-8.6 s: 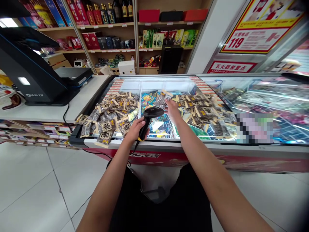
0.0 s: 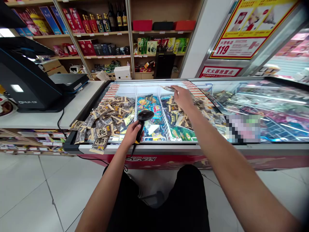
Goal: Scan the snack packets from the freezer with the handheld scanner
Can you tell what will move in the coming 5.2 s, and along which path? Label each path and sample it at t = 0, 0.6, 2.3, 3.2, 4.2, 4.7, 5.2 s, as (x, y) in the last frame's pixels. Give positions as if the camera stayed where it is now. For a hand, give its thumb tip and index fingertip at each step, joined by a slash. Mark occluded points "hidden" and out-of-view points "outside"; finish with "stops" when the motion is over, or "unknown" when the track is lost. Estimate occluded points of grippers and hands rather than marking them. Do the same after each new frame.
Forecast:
black handheld barcode scanner: (143, 121) (141, 120) (120, 130) (98, 120) (144, 120) (147, 123) (147, 124)
brown and tan snack packet: (99, 144) (99, 144) hidden (115, 122) hidden hidden (158, 103)
left hand: (143, 124)/(142, 126) (142, 123)/(141, 127) (116, 136)/(125, 133) (92, 123)/(105, 121) (143, 123)/(143, 126) (145, 126)/(146, 129) (146, 126)/(146, 129)
right hand: (172, 91)/(169, 87) (175, 91)/(177, 94) (105, 136)/(103, 132) (117, 115)/(119, 119) unknown

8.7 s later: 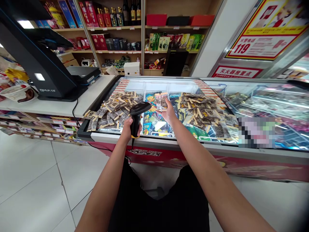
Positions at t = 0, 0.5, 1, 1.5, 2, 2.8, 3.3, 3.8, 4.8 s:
black handheld barcode scanner: (138, 114) (139, 115) (139, 115) (130, 112) (118, 111) (100, 113) (102, 112) (104, 114) (141, 114)
brown and tan snack packet: (161, 101) (164, 100) (198, 97) hidden hidden hidden hidden hidden hidden
brown and tan snack packet: hidden hidden hidden hidden hidden hidden (127, 100) (141, 98) (164, 99)
left hand: (132, 118)/(141, 116) (135, 118)/(141, 119) (136, 119)/(141, 121) (127, 118)/(132, 118) (116, 117)/(120, 119) (97, 116)/(104, 120) (100, 117)/(105, 120) (102, 118)/(107, 118) (137, 118)/(143, 120)
right hand: (164, 96)/(159, 99) (169, 94)/(162, 96) (197, 95)/(202, 96) (153, 110)/(152, 105) (125, 120)/(125, 112) (119, 110)/(114, 100) (128, 105)/(124, 102) (137, 98)/(139, 98) (165, 99)/(166, 96)

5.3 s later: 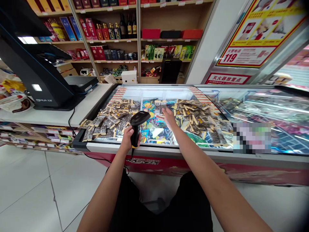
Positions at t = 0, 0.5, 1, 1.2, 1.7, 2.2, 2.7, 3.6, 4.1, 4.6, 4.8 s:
black handheld barcode scanner: (138, 124) (135, 123) (134, 124) (129, 121) (97, 123) (99, 124) (99, 124) (128, 123) (128, 126) stops
brown and tan snack packet: (160, 108) (192, 94) hidden hidden hidden hidden hidden hidden hidden hidden hidden
brown and tan snack packet: hidden hidden hidden hidden (136, 117) (136, 118) (147, 109) (149, 108) (149, 108) (211, 94) (202, 99)
left hand: (134, 128)/(139, 131) (132, 128)/(137, 129) (132, 128)/(136, 127) (127, 126)/(132, 125) (94, 125)/(102, 128) (94, 127)/(102, 130) (94, 127)/(102, 129) (126, 129)/(129, 130) (126, 130)/(129, 131) stops
right hand: (161, 107)/(162, 104) (191, 98)/(191, 95) (192, 100)/(193, 94) (172, 106)/(170, 99) (141, 120)/(140, 111) (133, 122)/(133, 115) (143, 109)/(147, 106) unknown

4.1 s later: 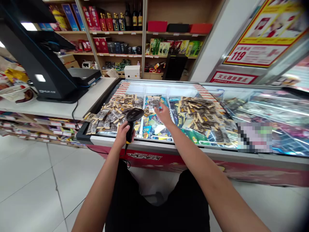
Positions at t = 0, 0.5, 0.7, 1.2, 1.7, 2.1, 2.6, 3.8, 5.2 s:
black handheld barcode scanner: (133, 121) (135, 121) (135, 121) (134, 121) (131, 117) (127, 116) (130, 118) (138, 124) (135, 122)
brown and tan snack packet: (154, 104) (219, 92) (209, 97) hidden hidden hidden hidden hidden hidden
brown and tan snack packet: hidden (148, 112) (148, 112) (148, 112) (148, 112) (147, 113) (152, 106) (155, 104) (200, 113)
left hand: (132, 124)/(134, 126) (133, 125)/(133, 127) (133, 125)/(134, 126) (133, 125)/(133, 127) (130, 122)/(131, 124) (126, 118)/(128, 122) (129, 121)/(131, 124) (134, 125)/(140, 127) (133, 125)/(135, 126)
right hand: (155, 106)/(155, 103) (216, 93)/(216, 93) (211, 99)/(212, 104) (223, 94)/(217, 97) (153, 115)/(151, 108) (143, 119)/(146, 110) (148, 110)/(149, 110) (158, 104)/(152, 103) (193, 116)/(192, 109)

